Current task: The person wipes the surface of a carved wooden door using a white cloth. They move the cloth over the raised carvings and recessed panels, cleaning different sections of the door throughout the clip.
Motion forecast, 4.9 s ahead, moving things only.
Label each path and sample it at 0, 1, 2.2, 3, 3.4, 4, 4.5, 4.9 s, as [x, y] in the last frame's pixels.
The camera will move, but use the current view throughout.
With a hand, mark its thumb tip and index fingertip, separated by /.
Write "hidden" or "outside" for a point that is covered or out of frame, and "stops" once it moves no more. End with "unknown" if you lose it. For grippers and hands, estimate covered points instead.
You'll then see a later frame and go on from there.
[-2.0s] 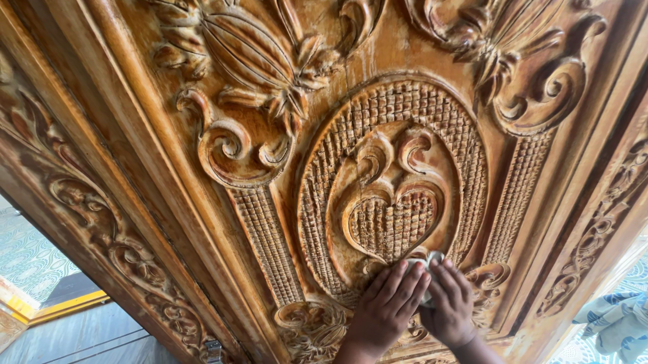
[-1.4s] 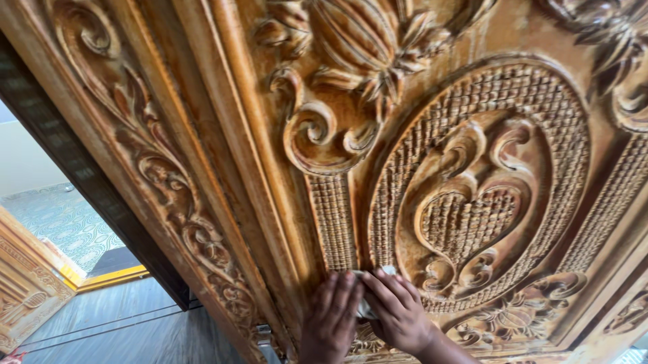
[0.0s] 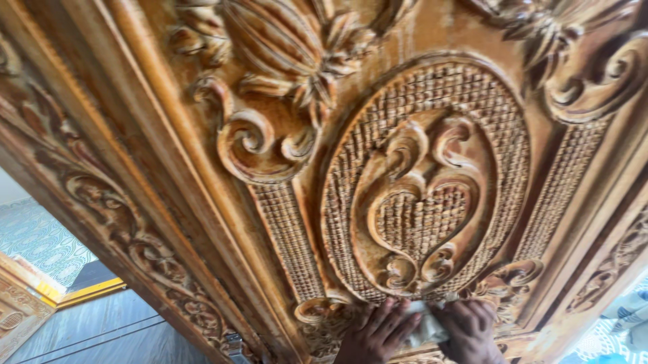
white cloth: [426, 324] [397, 269] [609, 50] [308, 120] [369, 53] [557, 146] [453, 269] [375, 273]
left hand: [403, 335]/[416, 312] [392, 301]/[391, 273] [575, 77]/[642, 19] [301, 168]/[275, 123] [314, 87]/[345, 20] [527, 178]/[562, 143] [435, 302]/[450, 275] [362, 297]/[373, 274]
right hand: [433, 322]/[433, 308] [401, 292]/[396, 261] [579, 74]/outside [325, 143]/[263, 110] [390, 45]/outside [537, 168]/[573, 129] [442, 290]/[459, 266] [371, 295]/[379, 266]

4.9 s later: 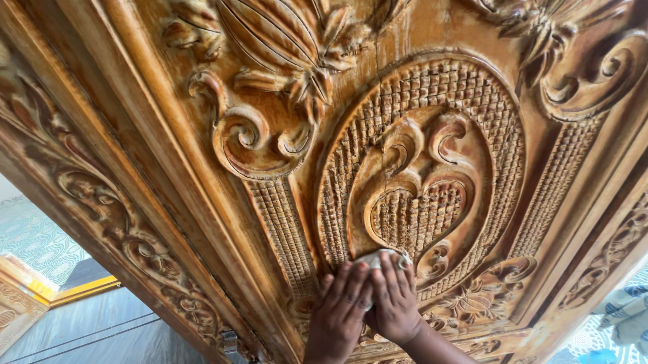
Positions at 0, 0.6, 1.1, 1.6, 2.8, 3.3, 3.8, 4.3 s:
white cloth: [375, 271] [379, 294] [485, 263] [490, 277] [436, 314] [281, 323] [329, 325] [478, 302]
left hand: [362, 293]/[372, 272] [372, 320]/[370, 300] [476, 293]/[476, 269] [477, 302]/[479, 282] [415, 341]/[427, 318] [271, 353]/[267, 332] [323, 353]/[320, 327] [454, 326]/[474, 300]
right hand: [370, 292]/[378, 263] [387, 316]/[372, 296] [489, 277]/[481, 262] [485, 292]/[485, 276] [438, 336]/[424, 318] [288, 350]/[262, 331] [343, 342]/[318, 327] [493, 316]/[477, 295]

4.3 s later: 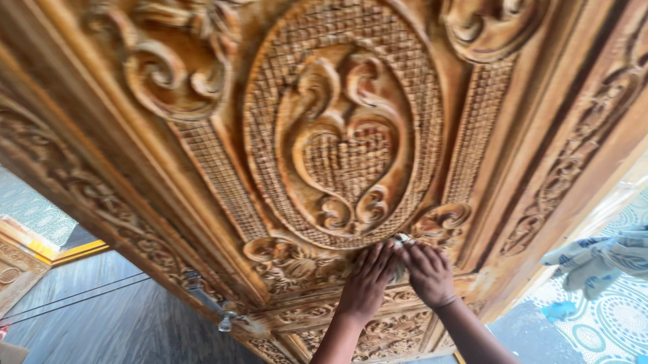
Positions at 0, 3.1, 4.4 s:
white cloth: [401, 253] outside outside
right hand: [416, 266]/[400, 246] outside outside

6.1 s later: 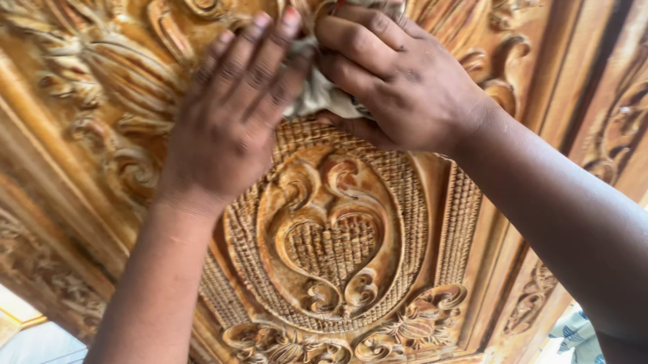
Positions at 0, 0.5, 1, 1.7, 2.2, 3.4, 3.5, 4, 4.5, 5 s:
white cloth: [317, 81] [120, 117] [136, 103] [435, 177] [389, 306] [270, 321] [313, 329] [350, 289] [315, 196] [258, 162]
left hand: [259, 87]/[308, 47] [100, 140]/[78, 85] [162, 136]/[111, 92] [391, 196]/[434, 160] [383, 331]/[389, 302] [258, 351]/[256, 324] [296, 359]/[293, 335] [333, 290]/[344, 279] [292, 235]/[303, 201] [239, 212]/[204, 177]
right hand: [334, 117]/[320, 59] [152, 158]/[85, 103] [179, 112]/[120, 76] [425, 193]/[439, 165] [401, 324]/[391, 303] [274, 348]/[266, 323] [309, 354]/[302, 334] [343, 292]/[350, 274] [314, 234]/[317, 211] [266, 203]/[232, 175]

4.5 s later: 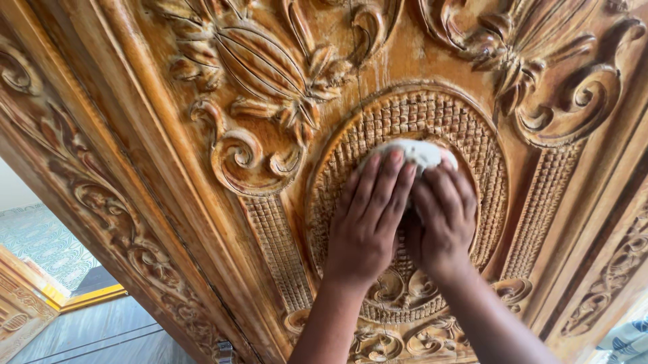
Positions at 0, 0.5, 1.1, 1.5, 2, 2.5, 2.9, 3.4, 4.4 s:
white cloth: [415, 162] [373, 124] [546, 115] [396, 61] [280, 206] [335, 275] [404, 269] [413, 287] [158, 283]
left hand: [392, 198]/[409, 165] [355, 171]/[331, 134] [492, 145]/[552, 106] [343, 104]/[367, 60] [257, 244]/[245, 216] [324, 305]/[319, 282] [389, 303]/[397, 277] [396, 320]/[404, 294] [141, 307]/[118, 292]
right hand: [408, 200]/[414, 177] [365, 168]/[340, 138] [484, 156]/[523, 110] [352, 121]/[373, 60] [283, 256]/[258, 222] [339, 306]/[328, 290] [408, 288]/[401, 282] [415, 307]/[415, 294] [172, 322]/[136, 301]

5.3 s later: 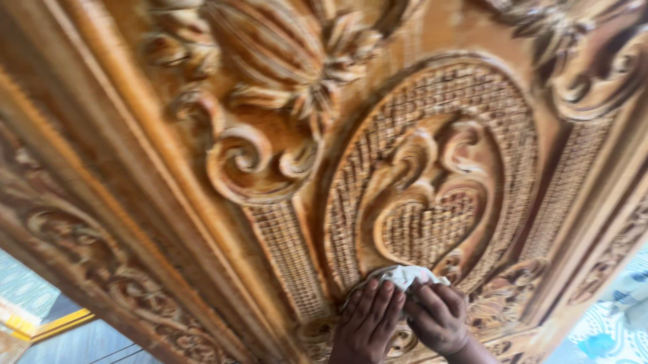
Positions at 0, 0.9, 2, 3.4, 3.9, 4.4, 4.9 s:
white cloth: [405, 280] [564, 243] [297, 334] [436, 324] [294, 348] [154, 242] outside
left hand: [389, 320]/[397, 294] [545, 276]/[567, 247] outside/[275, 345] [418, 355]/[427, 327] outside/[282, 352] [158, 297]/[118, 256] [340, 0]/outside
right hand: [409, 309]/[405, 296] [536, 260]/[553, 257] [318, 362]/[289, 348] [432, 340]/[426, 331] outside/[292, 358] [208, 281]/[146, 262] outside

